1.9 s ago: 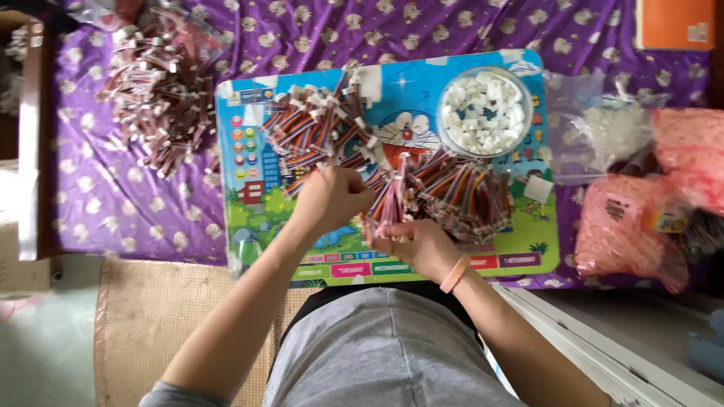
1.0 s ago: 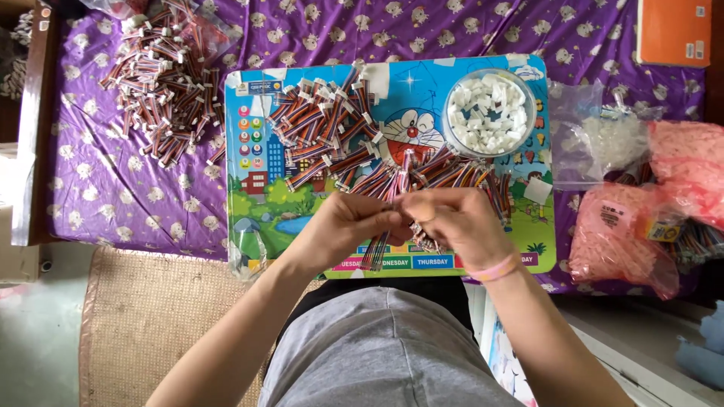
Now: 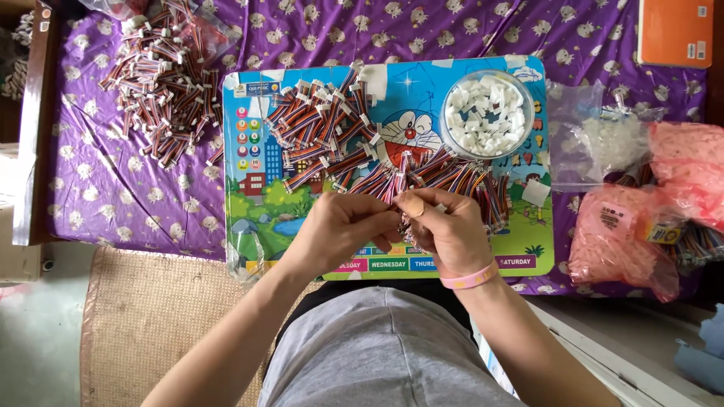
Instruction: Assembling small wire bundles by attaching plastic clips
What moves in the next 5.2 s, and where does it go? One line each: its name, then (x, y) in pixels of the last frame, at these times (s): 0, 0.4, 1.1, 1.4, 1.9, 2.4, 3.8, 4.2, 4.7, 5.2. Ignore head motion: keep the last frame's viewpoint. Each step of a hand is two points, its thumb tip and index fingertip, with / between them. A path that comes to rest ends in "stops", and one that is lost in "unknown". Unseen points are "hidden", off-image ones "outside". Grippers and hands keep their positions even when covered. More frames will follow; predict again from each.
multicolored wire bundle: (391, 222) (385, 225) (380, 233) (366, 239) (364, 239) (365, 239) (363, 244) (353, 245) (365, 236) (369, 230)
white plastic clip: hidden hidden (403, 229) (404, 230) (402, 229) (399, 234) (395, 239) (390, 239) (391, 232) (390, 225)
handful of white plastic clips: (440, 209) (429, 233) (429, 227) (445, 244) (444, 244) hidden (427, 232) (423, 232) (425, 229) (423, 225)
left hand: (401, 217)/(399, 233) (389, 219)/(397, 225) (397, 237)/(403, 243) (391, 244)/(393, 250) (390, 242)/(392, 247) (388, 238)/(389, 244) (383, 247)/(390, 249) (378, 248)/(382, 251) (382, 237)/(384, 246) (387, 233)/(387, 242)
right hand: (403, 200)/(398, 195) (416, 208)/(390, 194) (407, 232)/(395, 218) (416, 232)/(403, 219) (415, 231)/(400, 219) (407, 233)/(397, 220) (397, 239)/(393, 230) (388, 238)/(386, 228) (390, 233)/(391, 225) (391, 228)/(390, 218)

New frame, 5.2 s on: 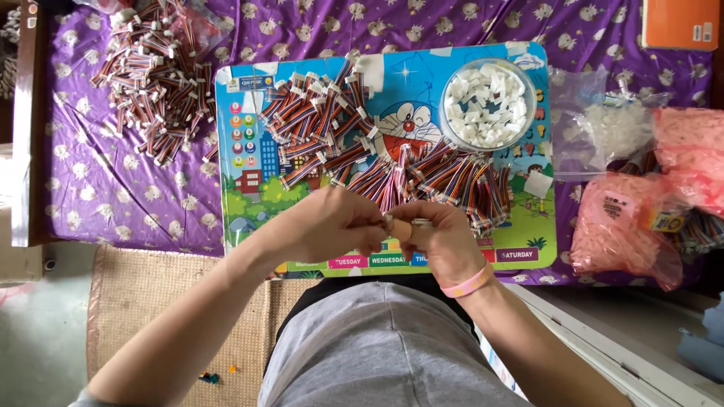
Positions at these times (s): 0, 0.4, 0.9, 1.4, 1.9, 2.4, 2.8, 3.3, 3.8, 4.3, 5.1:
multicolored wire bundle: (366, 228) (363, 227) (365, 222) (362, 224) (335, 184) (347, 156) stops
multicolored wire bundle: hidden hidden hidden hidden hidden (402, 172) (407, 190) (407, 189) (424, 193) (426, 183) (428, 192)
handful of white plastic clips: (422, 222) (428, 217) (427, 214) (419, 221) (446, 232) (471, 243) (431, 246) hidden hidden hidden hidden
left hand: (385, 232)/(385, 240) (378, 214)/(385, 219) (376, 223)/(385, 232) (371, 217)/(374, 230) (361, 184)/(367, 187) (405, 187)/(390, 194) (404, 192)/(401, 211) (422, 199)/(416, 203) (444, 224)/(443, 247) (441, 216)/(448, 239) (462, 213)/(452, 248)
right hand: (389, 225)/(388, 215) (393, 218)/(390, 209) (397, 219)/(393, 207) (383, 220)/(382, 213) (408, 190)/(402, 195) (463, 199)/(447, 203) (421, 212)/(411, 215) (412, 231)/(410, 239) (433, 236)/(427, 238) (437, 223)/(436, 236) (430, 235)/(434, 254)

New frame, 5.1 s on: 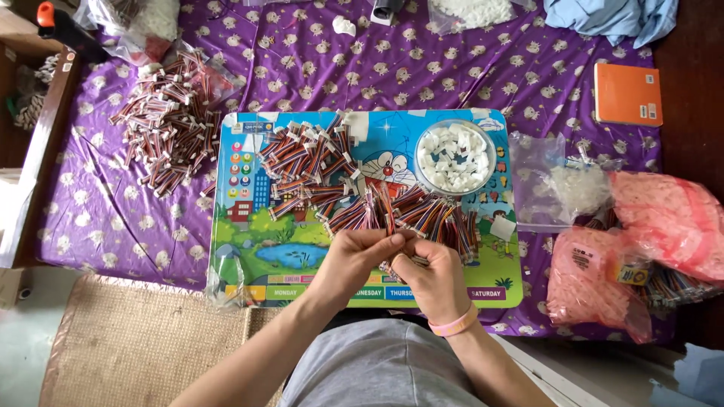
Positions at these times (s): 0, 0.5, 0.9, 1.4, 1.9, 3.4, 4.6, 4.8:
multicolored wire bundle: (388, 215) (381, 227) (387, 260) (404, 223) (393, 219) (389, 213) stops
white plastic clip: hidden hidden hidden hidden (404, 215) (420, 207) (415, 213) (412, 213)
handful of white plastic clips: hidden hidden (434, 225) (432, 229) (431, 232) (457, 218) (453, 217) (448, 216)
left hand: (413, 231)/(404, 262) (383, 212)/(398, 211) (416, 236)/(415, 254) (404, 220)/(409, 229) (398, 222)/(406, 226) (411, 216)/(414, 220) (407, 222)/(409, 224) (402, 223)/(404, 226)
right hand: (392, 257)/(395, 275) (397, 273)/(393, 284) (392, 222)/(393, 229) (404, 202)/(400, 206) (414, 210)/(397, 201) (432, 207)/(413, 192) (420, 213)/(408, 203) (414, 213)/(403, 203)

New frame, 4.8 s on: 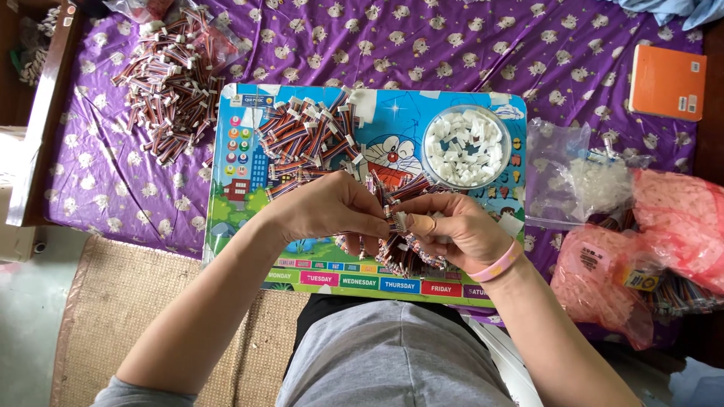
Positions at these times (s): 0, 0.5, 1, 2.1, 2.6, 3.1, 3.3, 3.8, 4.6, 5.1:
multicolored wire bundle: (369, 230) (366, 224) (363, 215) (360, 219) (325, 175) (313, 179) stops
multicolored wire bundle: hidden hidden hidden hidden hidden (367, 213) (374, 208) (378, 213) (374, 230) (381, 225)
white plastic clip: (400, 222) (392, 225) (394, 210) (384, 218) (348, 174) hidden hidden hidden hidden hidden
handful of white plastic clips: (439, 228) (428, 222) hidden (417, 225) (448, 213) (431, 232) (424, 240) (406, 259) hidden hidden
left hand: (388, 234)/(390, 236) (386, 230)/(383, 236) (383, 198)/(387, 219) (374, 218)/(376, 227) (341, 184)/(322, 162) (357, 193)/(360, 194) (371, 218)/(376, 212) (384, 217)/(395, 226) (392, 214)/(395, 228) (378, 212)/(385, 220)
right hand: (402, 222)/(393, 210) (390, 225)/(388, 217) (394, 213)/(392, 200) (382, 222)/(383, 208) (443, 173)/(426, 183) (368, 245)/(373, 262) (378, 241)/(373, 246) (388, 237)/(379, 241) (400, 198)/(393, 211) (388, 199)/(384, 201)

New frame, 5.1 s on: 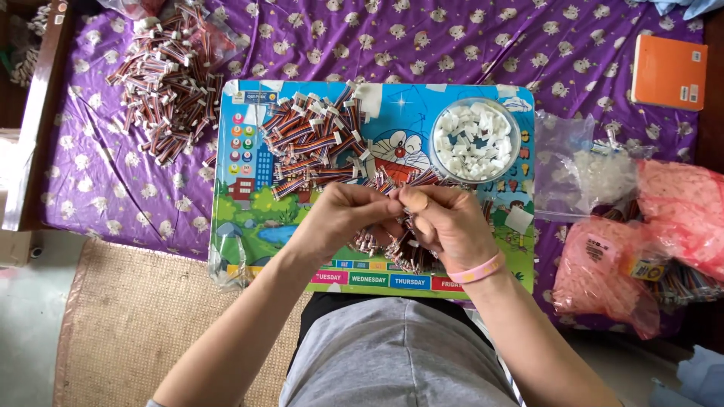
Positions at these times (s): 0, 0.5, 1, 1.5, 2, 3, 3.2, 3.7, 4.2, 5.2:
multicolored wire bundle: (398, 220) (385, 229) (383, 227) (378, 222) (377, 236) (361, 239) (361, 240) (356, 241) (359, 243) (371, 227)
white plastic clip: hidden hidden (407, 218) (394, 214) (397, 233) (399, 232) (397, 232) (400, 237) (398, 235) (394, 219)
handful of white plastic clips: hidden (430, 234) (426, 233) (429, 243) (425, 227) (441, 246) (440, 247) hidden hidden (424, 225)
left hand: (395, 207)/(402, 216) (393, 233)/(399, 242) (391, 231)/(395, 240) (388, 222)/(395, 230) (395, 245)/(400, 248) (384, 243)/(388, 246) (385, 245)/(386, 249) (384, 246)/(390, 249) (387, 245)/(391, 249) (394, 225)/(390, 240)
right hand: (404, 194)/(400, 197) (406, 210)/(393, 198) (411, 203)/(394, 198) (407, 225)/(391, 223) (398, 233)/(388, 230) (410, 235)/(398, 222) (411, 234)/(397, 221) (411, 239)/(398, 225) (412, 239)/(399, 228) (394, 224)/(395, 216)

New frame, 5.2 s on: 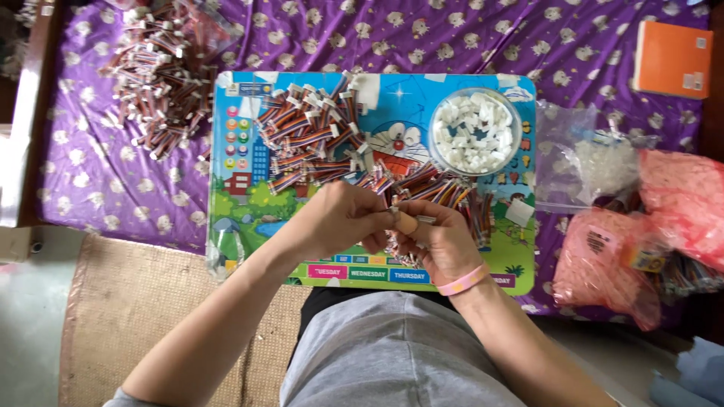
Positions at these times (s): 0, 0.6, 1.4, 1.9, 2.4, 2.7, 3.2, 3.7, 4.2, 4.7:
multicolored wire bundle: (371, 222) (371, 223) (374, 209) (381, 203) (382, 205) (384, 212) (379, 211) (384, 211) (382, 209) (378, 206)
handful of white plastic clips: (425, 219) (427, 218) (430, 214) (430, 210) (427, 234) (426, 234) (421, 238) (424, 236) (422, 225) (417, 214)
left hand: (394, 220)/(390, 235) (375, 216)/(382, 235) (385, 201)/(383, 205) (379, 207)/(371, 211) (377, 205)/(378, 210) (378, 209)/(384, 209) (376, 212)/(370, 212) (375, 208)/(379, 211) (370, 208)/(372, 214) (372, 211)/(366, 217)
right hand: (395, 218)/(395, 210) (394, 220)/(392, 209) (399, 212)/(397, 204) (406, 212)/(401, 200) (405, 209)/(398, 204) (405, 207)/(399, 205) (397, 214)/(390, 210) (402, 210)/(395, 205) (397, 213)/(393, 207) (387, 213)/(388, 205)

